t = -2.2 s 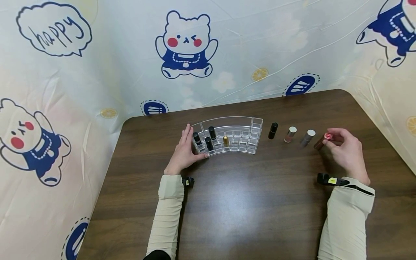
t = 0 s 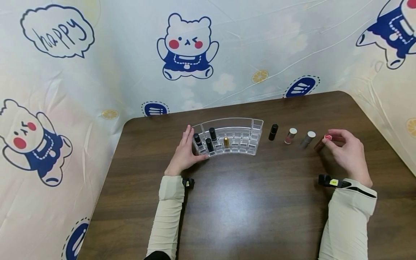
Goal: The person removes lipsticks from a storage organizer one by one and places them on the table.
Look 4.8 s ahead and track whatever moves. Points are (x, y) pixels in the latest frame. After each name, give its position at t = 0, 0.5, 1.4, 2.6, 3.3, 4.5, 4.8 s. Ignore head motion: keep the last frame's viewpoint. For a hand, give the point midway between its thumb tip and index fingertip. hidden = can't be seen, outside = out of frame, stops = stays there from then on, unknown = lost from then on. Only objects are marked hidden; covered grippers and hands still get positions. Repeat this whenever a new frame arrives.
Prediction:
right hand: (321, 135) (326, 132) (309, 127) (232, 137) (222, 141) (219, 140) (218, 140)

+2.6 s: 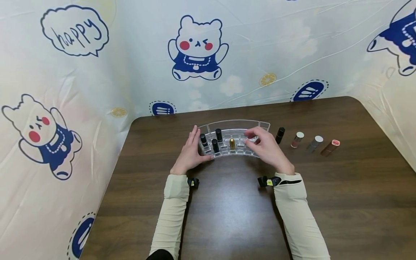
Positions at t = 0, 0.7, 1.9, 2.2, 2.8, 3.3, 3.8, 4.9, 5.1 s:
right hand: (239, 139) (229, 142) stops

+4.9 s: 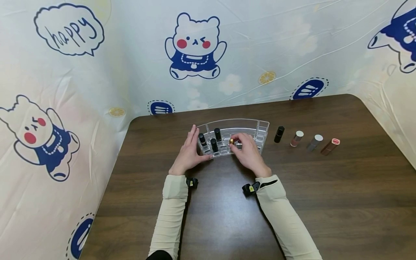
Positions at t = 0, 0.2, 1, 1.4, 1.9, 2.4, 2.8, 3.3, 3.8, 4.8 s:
gold lipstick: (231, 142) (232, 142) (231, 141) (231, 141) (230, 142) (239, 143) (250, 142) (265, 137) (274, 137) (277, 140)
right hand: (225, 143) (225, 142) (224, 141) (224, 141) (224, 141) (232, 142) (244, 140) (261, 134) (270, 132) (273, 138)

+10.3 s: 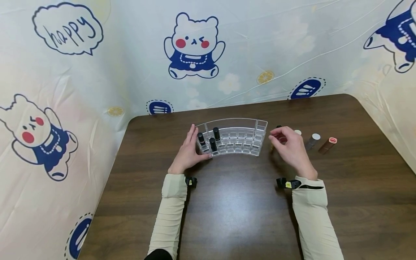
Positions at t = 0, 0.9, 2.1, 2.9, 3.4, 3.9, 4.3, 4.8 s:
right hand: (265, 135) (231, 143) (213, 133) (209, 132) stops

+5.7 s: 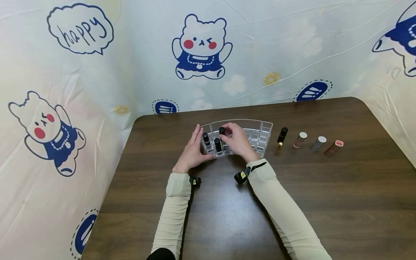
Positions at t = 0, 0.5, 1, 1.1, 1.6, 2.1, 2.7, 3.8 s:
black lipstick: (222, 132) (223, 132) (223, 132) (223, 132) (224, 132) (227, 132) (231, 132) (241, 134)
right hand: (215, 132) (215, 132) (216, 131) (216, 130) (217, 129) (220, 129) (224, 129) (234, 132)

